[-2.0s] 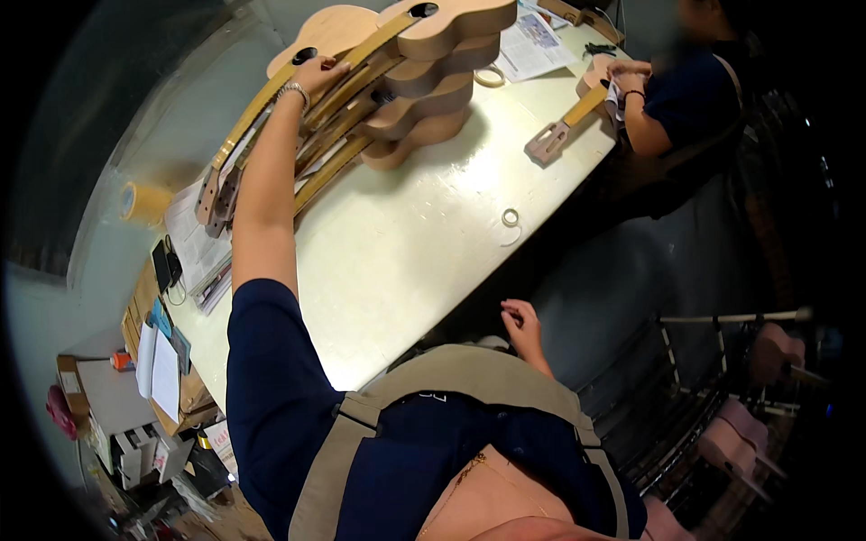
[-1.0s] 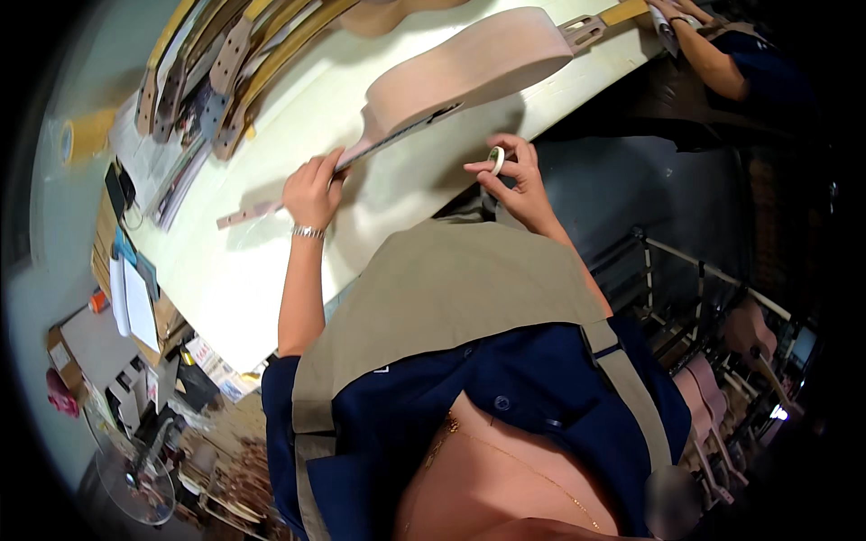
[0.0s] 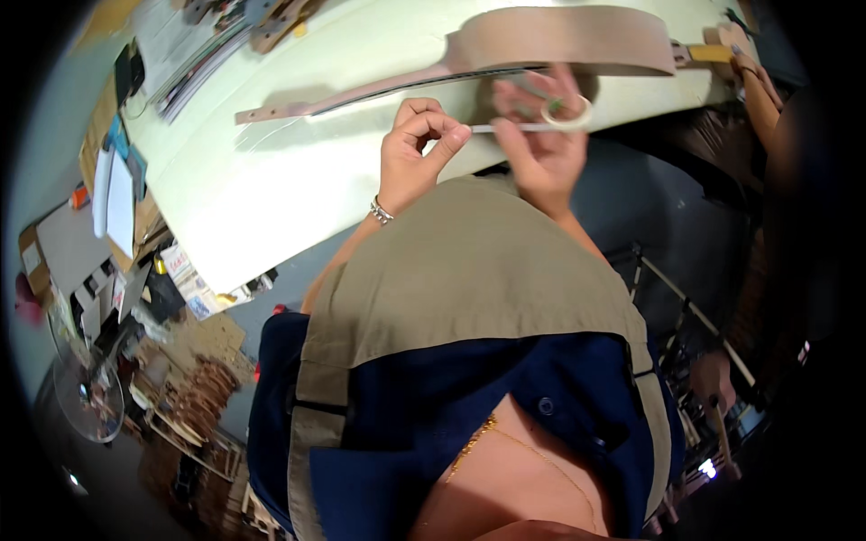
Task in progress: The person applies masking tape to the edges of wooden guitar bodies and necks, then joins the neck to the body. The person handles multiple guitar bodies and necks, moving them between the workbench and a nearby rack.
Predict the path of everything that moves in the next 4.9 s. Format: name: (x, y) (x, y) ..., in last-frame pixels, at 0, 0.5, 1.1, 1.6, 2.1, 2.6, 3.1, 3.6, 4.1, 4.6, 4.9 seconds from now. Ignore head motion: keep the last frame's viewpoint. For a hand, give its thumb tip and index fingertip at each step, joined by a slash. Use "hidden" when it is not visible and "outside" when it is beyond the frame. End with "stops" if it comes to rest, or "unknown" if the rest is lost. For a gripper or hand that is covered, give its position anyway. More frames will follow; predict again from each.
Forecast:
unfinished wooden guitar: (507, 45) (507, 45) (507, 45) (507, 45) (507, 45) (507, 45) (580, 28) outside outside outside outside
small roll of white masking tape: (566, 112) (681, 96) (675, 96) (667, 95) (665, 93) (643, 89) (635, 82) (769, 127) (771, 130) (777, 139) (789, 148)
left hand: (461, 133)/(454, 126) (315, 118)/(320, 120) (308, 118)/(298, 111) (330, 132)/(331, 109) (424, 100)/(451, 80) (465, 90)/(479, 85) (585, 56)/outside unknown
right hand: (505, 121)/(547, 72) (661, 89)/(687, 79) (654, 90)/(683, 81) (647, 87)/(677, 78) (646, 86)/(674, 78) (618, 81)/(647, 74) (603, 66)/(643, 71) unknown

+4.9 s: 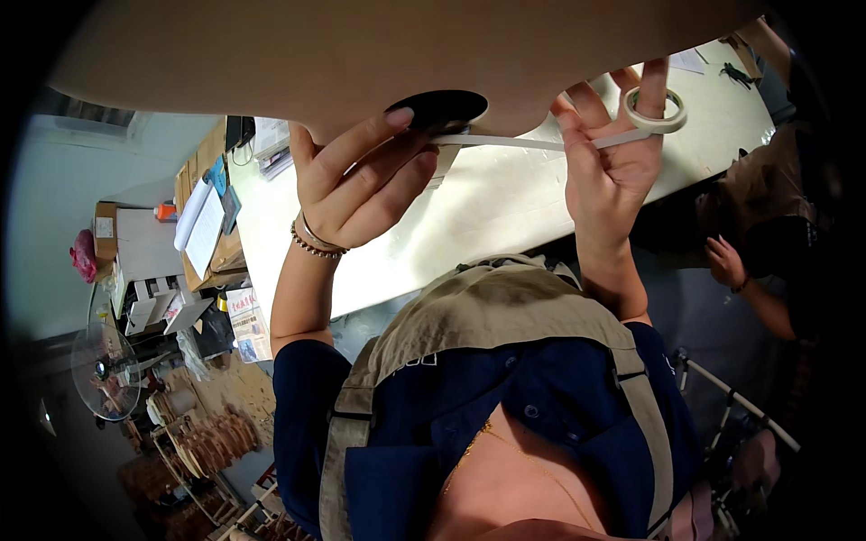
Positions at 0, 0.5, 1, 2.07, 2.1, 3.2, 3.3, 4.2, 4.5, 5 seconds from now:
unfinished wooden guitar: (437, 77) (432, 77) (418, 69) (407, 73) (407, 74) (428, 77) (430, 77) (438, 84) (400, 61) (252, 108)
small roll of white masking tape: (655, 110) (665, 109) (649, 114) (642, 136) (643, 138) (660, 146) (666, 144) (692, 134) (613, 116) (355, 143)
left hand: (422, 156)/(431, 158) (422, 149)/(419, 138) (409, 134)/(408, 94) (384, 135)/(380, 112) (381, 136)/(379, 114) (398, 156)/(414, 133) (409, 156)/(422, 135) (416, 159)/(428, 134) (396, 134)/(410, 116) (298, 152)/(284, 151)
right hand: (574, 130)/(659, 48) (577, 125)/(670, 47) (566, 138)/(657, 47) (565, 153)/(617, 59) (565, 154)/(614, 61) (580, 159)/(677, 76) (583, 155)/(680, 75) (594, 129)/(682, 68) (529, 128)/(617, 53) (339, 190)/(340, 136)

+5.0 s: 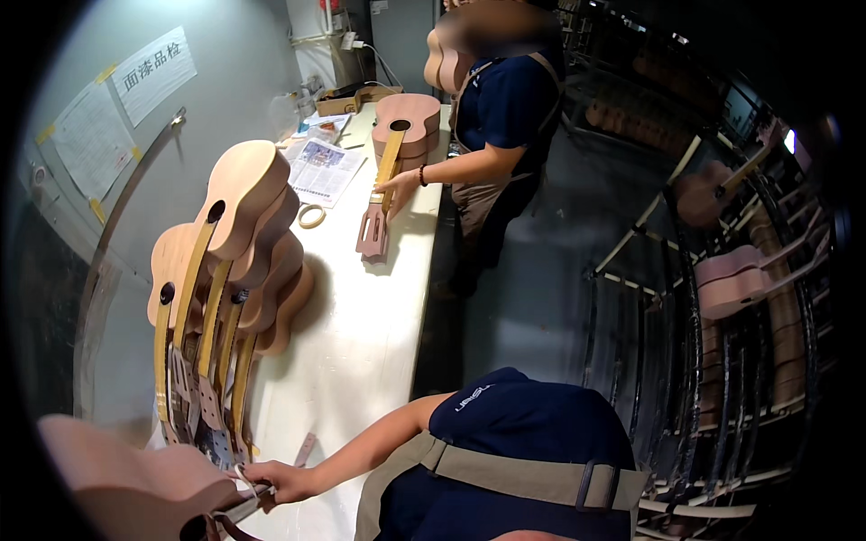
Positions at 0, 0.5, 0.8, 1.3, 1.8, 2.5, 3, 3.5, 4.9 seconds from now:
unfinished wooden guitar: (173, 503) (302, 487) (307, 482) (300, 474) stops
small roll of white masking tape: (245, 477) (317, 431) (314, 421) (331, 415) (332, 414) (306, 527) (320, 433) (332, 413) (374, 305)
left hand: (220, 513)/(214, 518) (338, 493)/(322, 494) (340, 490)/(329, 490) (336, 486)/(326, 484) (330, 488)/(325, 488) (338, 477)/(316, 474) (345, 480)/(326, 479) (332, 489)/(326, 482) (348, 473)/(324, 457)
right hand: (271, 510)/(233, 481) (342, 437)/(315, 430) (345, 452)/(296, 412) (332, 425)/(313, 413) (333, 424)/(312, 413) (310, 515)/(303, 520) (320, 445)/(292, 430) (333, 426)/(310, 405) (366, 318)/(360, 296)

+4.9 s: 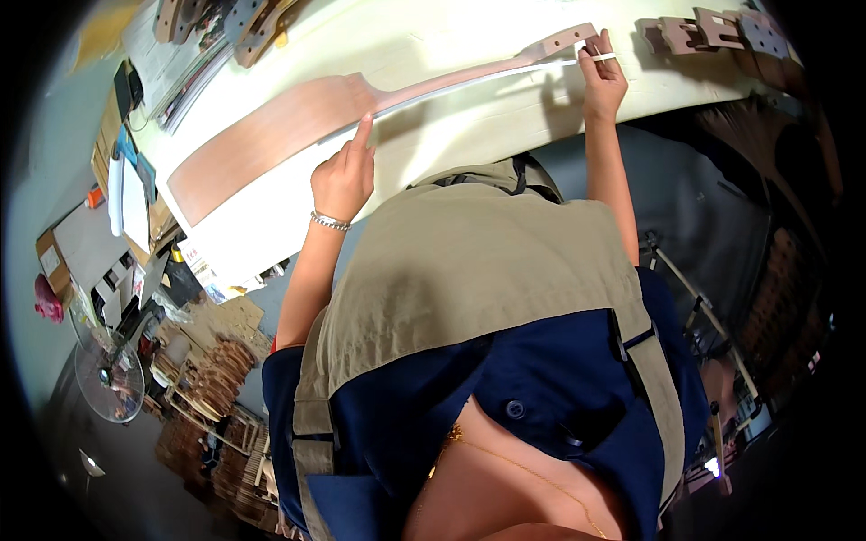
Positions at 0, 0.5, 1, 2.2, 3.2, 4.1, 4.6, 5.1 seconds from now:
unfinished wooden guitar: (314, 111) (314, 111) (316, 111) (280, 164) (295, 155) (550, 214) (616, 477) (623, 461)
small roll of white masking tape: (602, 57) (598, 59) (592, 59) (598, 75) stops
left hand: (368, 150)/(365, 115) (423, 132)/(446, 86) (508, 70)/(501, 52) (435, 115)/(426, 84) (320, 160)/(300, 140) (393, 215)/(375, 144) outside outside
right hand: (581, 52)/(602, 33) (575, 54)/(597, 35) (571, 53)/(592, 35) (471, 123)/(468, 77) (483, 116)/(478, 75) (680, 319)/(688, 300) (598, 523)/(593, 525) (612, 489)/(612, 484)

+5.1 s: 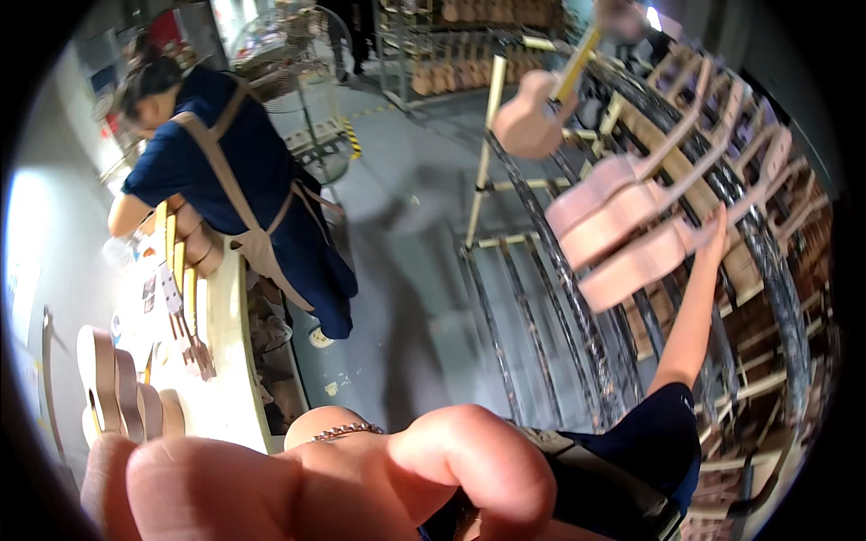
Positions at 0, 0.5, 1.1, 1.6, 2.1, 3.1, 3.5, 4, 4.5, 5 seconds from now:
unfinished wooden guitar: (652, 257) (646, 273) (387, 474) stops
unfinished wooden guitar: (93, 390) (93, 390) (101, 395) (127, 440) (212, 485) (226, 494) stops
small roll of white masking tape: (233, 420) (233, 420) (233, 420) (233, 418) (237, 448) (202, 511) (196, 410) (207, 398) stops
right hand: (721, 204)/(716, 207) (711, 215)/(723, 235) (308, 439)/(305, 432) (244, 418)/(245, 413) (251, 441)/(251, 446) (227, 528)/(210, 507) (202, 412)/(192, 385) (213, 404)/(203, 375) stops

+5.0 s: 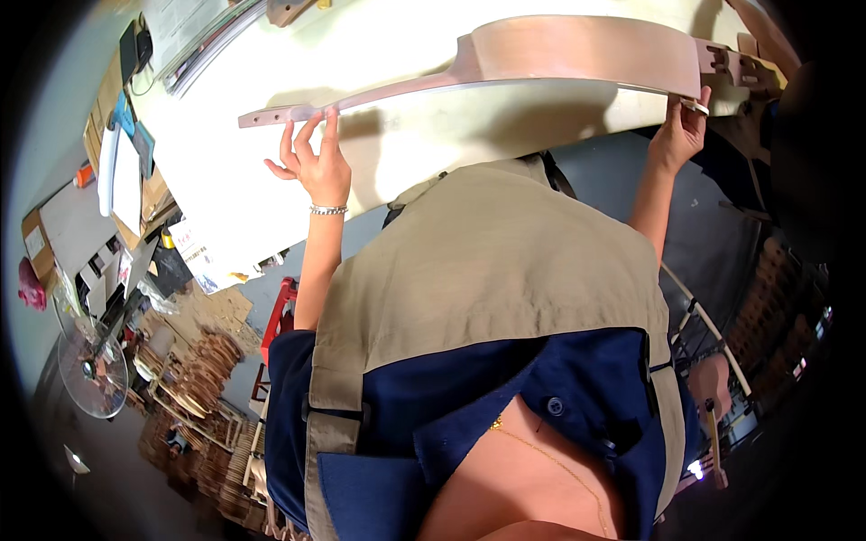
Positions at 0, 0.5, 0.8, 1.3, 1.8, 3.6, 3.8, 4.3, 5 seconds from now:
unfinished wooden guitar: (521, 50) (521, 50) (521, 50) (521, 50) (684, 8) outside outside hidden hidden
small roll of white masking tape: (694, 107) (691, 105) (687, 103) (651, 92) (771, 125) hidden hidden hidden hidden
left hand: (328, 136)/(334, 111) (442, 102)/(466, 82) (455, 103)/(465, 87) (564, 107)/(588, 98) unknown
right hand: (676, 97)/(703, 90) (670, 94)/(701, 89) (666, 91)/(698, 89) (631, 81)/(657, 76) (734, 85)/(785, 108) unknown

